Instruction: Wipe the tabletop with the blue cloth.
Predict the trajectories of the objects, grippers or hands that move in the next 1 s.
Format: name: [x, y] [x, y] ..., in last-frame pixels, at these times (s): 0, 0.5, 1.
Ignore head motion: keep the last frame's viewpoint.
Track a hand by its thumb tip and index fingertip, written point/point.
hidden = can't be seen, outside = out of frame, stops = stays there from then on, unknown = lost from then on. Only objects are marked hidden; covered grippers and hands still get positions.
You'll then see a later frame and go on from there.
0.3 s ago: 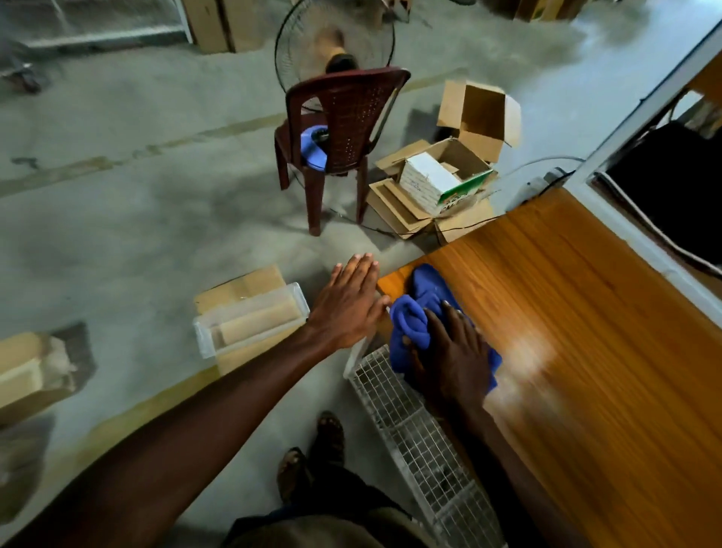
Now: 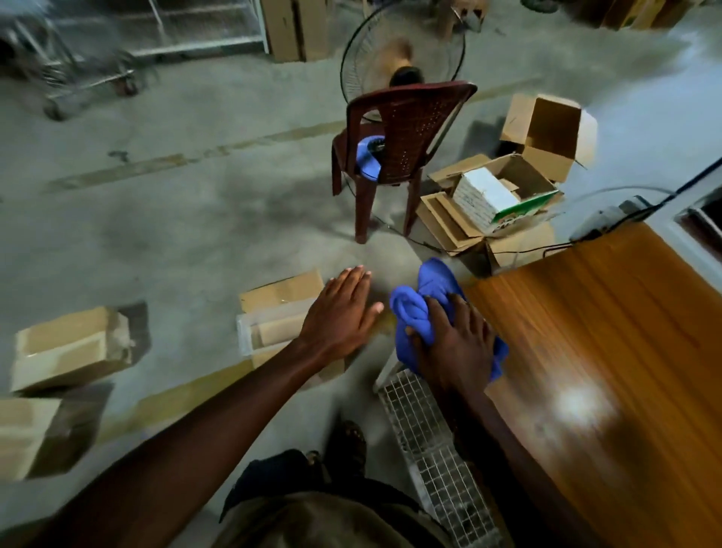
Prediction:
blue cloth: [440, 316] [353, 289] [290, 315]
left hand: [379, 303]/[365, 273] [302, 295]/[291, 280] [262, 294]/[253, 279]
right hand: [413, 331]/[430, 302] [338, 294]/[343, 273] [297, 333]/[290, 310]

